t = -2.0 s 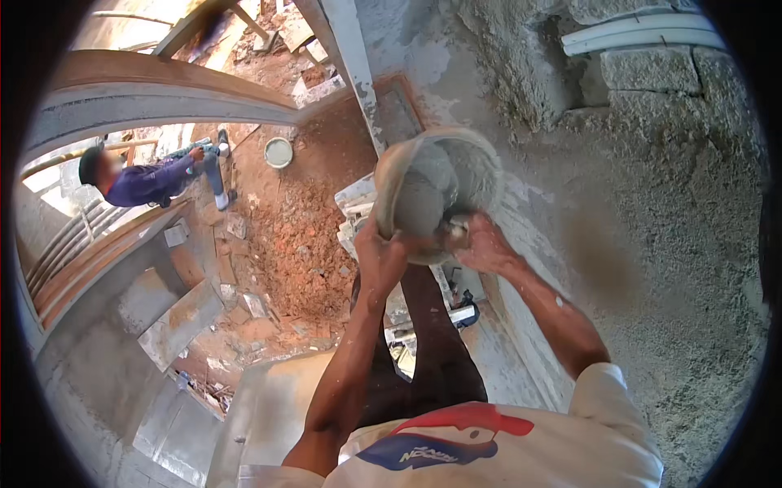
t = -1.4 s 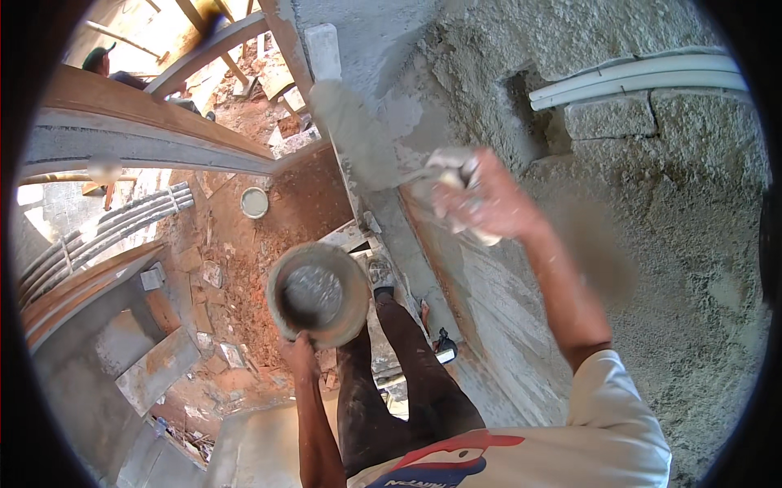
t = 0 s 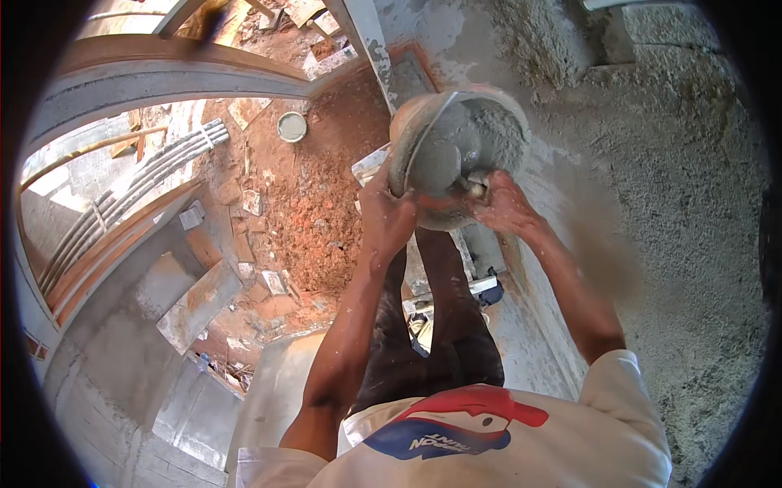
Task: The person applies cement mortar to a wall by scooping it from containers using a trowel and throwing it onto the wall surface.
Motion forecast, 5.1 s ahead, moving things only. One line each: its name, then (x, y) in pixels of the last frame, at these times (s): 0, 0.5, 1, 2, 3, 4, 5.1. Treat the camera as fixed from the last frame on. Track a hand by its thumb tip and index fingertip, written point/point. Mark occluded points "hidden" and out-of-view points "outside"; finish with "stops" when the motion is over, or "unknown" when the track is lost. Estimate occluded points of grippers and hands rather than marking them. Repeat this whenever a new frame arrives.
mortar-stained plastic bucket: (457, 154) (355, 193) (329, 257) (388, 229) (395, 225) (374, 230) (438, 200)
wooden-handled steel trowel: (450, 173) (460, 39) outside (492, 9) outside (526, 2) (461, 189)
left hand: (413, 189)/(409, 153) (342, 232)/(333, 223) (324, 290)/(315, 282) (379, 268)/(371, 256) (381, 258)/(374, 249) (361, 268)/(355, 255) (378, 241)/(382, 206)
right hand: (473, 199)/(477, 184) (482, 78)/(505, 76) outside (488, 36)/(498, 31) (490, 2)/(496, 3) (548, 36)/(552, 23) (481, 227)/(482, 211)

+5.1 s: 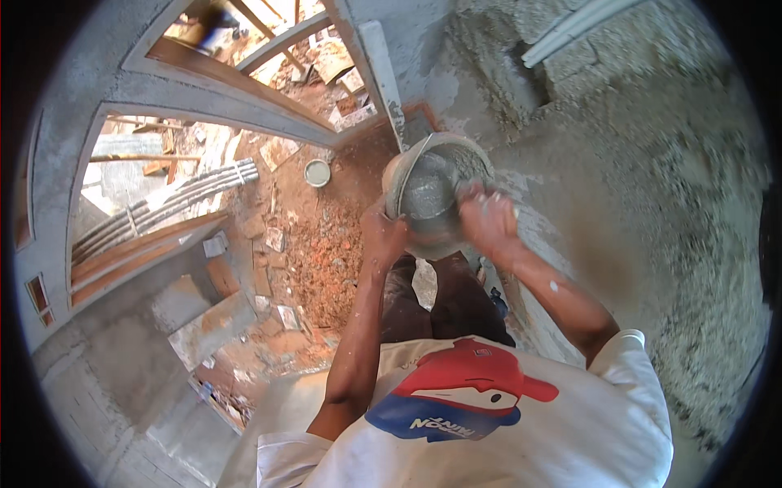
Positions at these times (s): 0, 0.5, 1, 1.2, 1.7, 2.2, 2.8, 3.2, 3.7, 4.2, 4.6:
mortar-stained plastic bucket: (437, 193) (447, 180) (441, 181) (436, 186) (458, 177) (402, 175) (366, 217) (448, 188) (445, 181) (347, 232) (390, 200)
wooden-handled steel trowel: (452, 189) (478, 161) (480, 168) (479, 164) (448, 200) (474, 166) (595, 122) (478, 169) (460, 195) (594, 106) (500, 191)
left hand: (401, 217)/(404, 197) (407, 205)/(405, 167) (408, 213)/(406, 169) (407, 219)/(404, 175) (413, 215)/(408, 176) (381, 213)/(373, 193) (349, 250)/(342, 234) (415, 218)/(407, 180) (410, 217)/(402, 187) (330, 268)/(321, 249) (364, 234)/(360, 217)
right hand: (466, 212)/(466, 203) (485, 199)/(484, 192) (479, 203)/(476, 194) (478, 206)/(481, 190) (461, 225)/(467, 230) (499, 200)/(501, 183) (616, 133)/(604, 132) (493, 205)/(493, 186) (482, 229)/(496, 221) (611, 115)/(602, 120) (532, 223)/(528, 203)

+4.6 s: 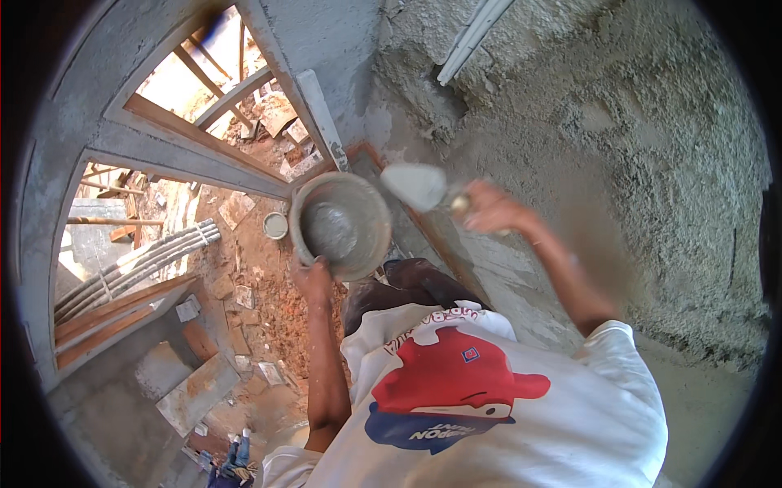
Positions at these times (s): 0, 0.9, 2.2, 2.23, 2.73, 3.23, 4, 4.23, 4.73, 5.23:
mortar-stained plastic bucket: (340, 226) (413, 202) (310, 260) (310, 258) (301, 272) (295, 294) (377, 207) (389, 184) (383, 181) (351, 231)
wooden-handled steel trowel: (429, 193) (410, 214) (468, 124) (465, 124) (460, 117) (495, 100) (387, 224) (403, 190) (418, 164) (342, 255)
left hand: (323, 260)/(316, 246) (382, 232)/(375, 204) (301, 299)/(295, 293) (301, 298)/(295, 292) (295, 310)/(285, 299) (293, 324)/(284, 318) (346, 243)/(340, 223) (354, 216)/(351, 187) (359, 220)/(352, 189) (328, 274)/(323, 259)
right hand: (463, 213)/(457, 197) (430, 238)/(435, 237) (473, 135)/(478, 136) (471, 135)/(476, 135) (462, 138)/(475, 140) (510, 117)/(507, 123) (395, 250)/(396, 240) (418, 216)/(415, 205) (416, 200)/(415, 193) (364, 275)/(372, 268)

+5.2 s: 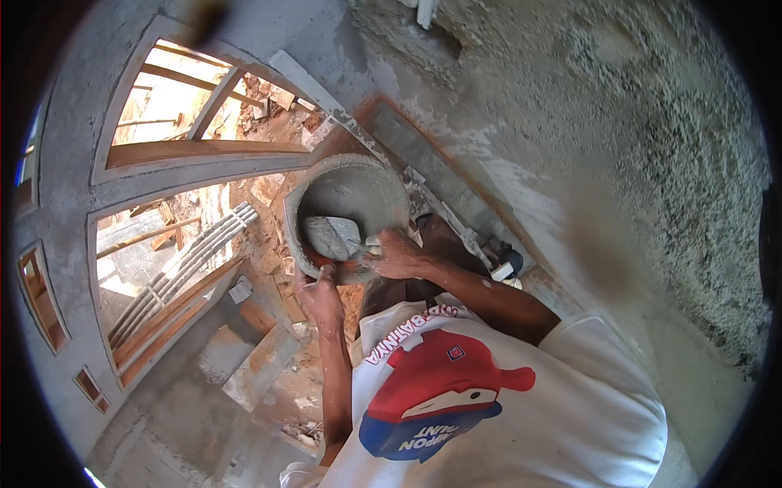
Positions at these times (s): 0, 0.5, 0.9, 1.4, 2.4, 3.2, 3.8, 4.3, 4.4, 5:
mortar-stained plastic bucket: (347, 217) (335, 223) (327, 311) (342, 252) (356, 138) (335, 112) (375, 111) (312, 238) (314, 281) (335, 318)
wooden-handled steel trowel: (345, 242) (383, 76) (314, 108) (360, 97) (373, 133) (392, 88) (371, 143) (375, 67) (347, 77) outside
left hand: (330, 266)/(322, 252) (336, 264)/(324, 255) (333, 338)/(325, 335) (343, 283)/(334, 279) (320, 183)/(310, 149) (320, 172)/(302, 149) (346, 175)/(335, 160) (317, 273)/(308, 268) (318, 308)/(311, 304) (345, 346)/(337, 343)
right hand: (368, 260)/(380, 248) (403, 103)/(423, 98) (335, 88)/(338, 96) (384, 93)/(388, 96) (392, 165)/(392, 162) (399, 122)/(413, 103) (403, 147)/(413, 165) (395, 95)/(419, 90) (369, 96)/(390, 88) outside

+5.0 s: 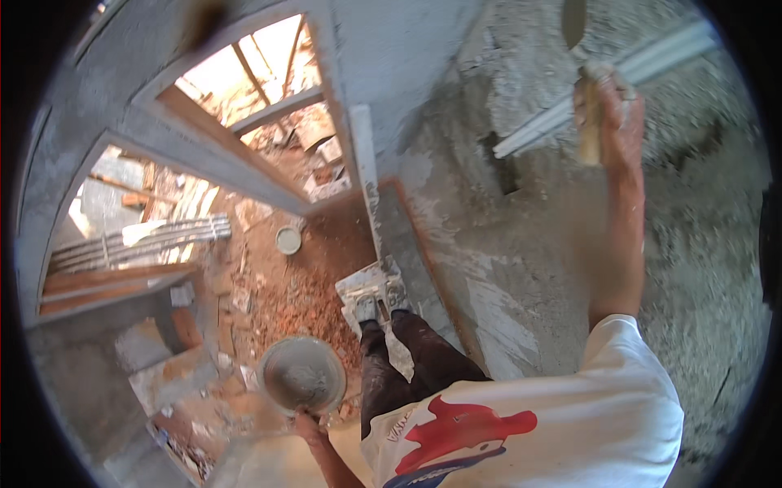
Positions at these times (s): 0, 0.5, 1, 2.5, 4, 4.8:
mortar-stained plastic bucket: (302, 376) (420, 259) (453, 257) (291, 404) (343, 431) (343, 430)
wooden-handled steel trowel: (577, 46) (437, 264) (453, 272) (485, 133) (392, 328) (390, 342)
left hand: (304, 405)/(295, 400) (388, 290)/(386, 274) (426, 287)/(427, 260) (295, 429)/(287, 427) (367, 436)/(367, 436) (370, 434)/(372, 433)
right hand: (578, 80)/(566, 88) (443, 288)/(447, 282) (462, 301)/(462, 295) (495, 153)/(495, 162) (399, 340)/(413, 327) (398, 347)/(408, 342)

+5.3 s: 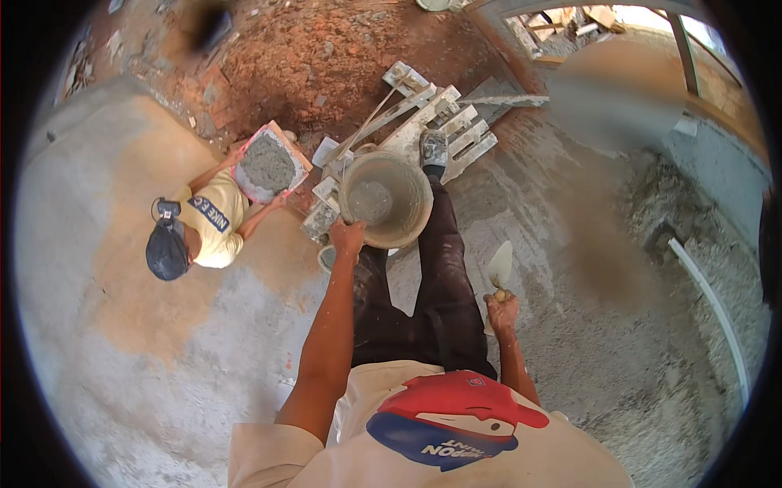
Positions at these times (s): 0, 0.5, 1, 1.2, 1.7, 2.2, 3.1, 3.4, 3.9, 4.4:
mortar-stained plastic bucket: (385, 199) (408, 211) (401, 223) (384, 232) (381, 227) (384, 211) (446, 70) (446, 70) hidden hidden
wooden-handled steel trowel: (500, 274) (482, 279) (480, 194) (480, 163) (449, 159) (446, 275) (431, 265) (450, 246) (500, 168) (494, 94)
left hand: (362, 223)/(355, 216) (381, 229)/(376, 220) (376, 246)/(370, 243) (361, 261)/(353, 258) (359, 258)/(353, 254) (369, 232)/(365, 229) (377, 209)/(365, 207) (358, 258)/(355, 264) (353, 186)/(336, 176) (356, 141)/(336, 136)
right hand: (488, 295)/(494, 297) (473, 296)/(475, 300) (471, 214)/(476, 212) (467, 186)/(473, 183) (446, 183)/(453, 175) (442, 275)/(447, 272) (434, 274)/(440, 269) (441, 260)/(446, 257) (486, 185)/(490, 181) (487, 118)/(484, 117)

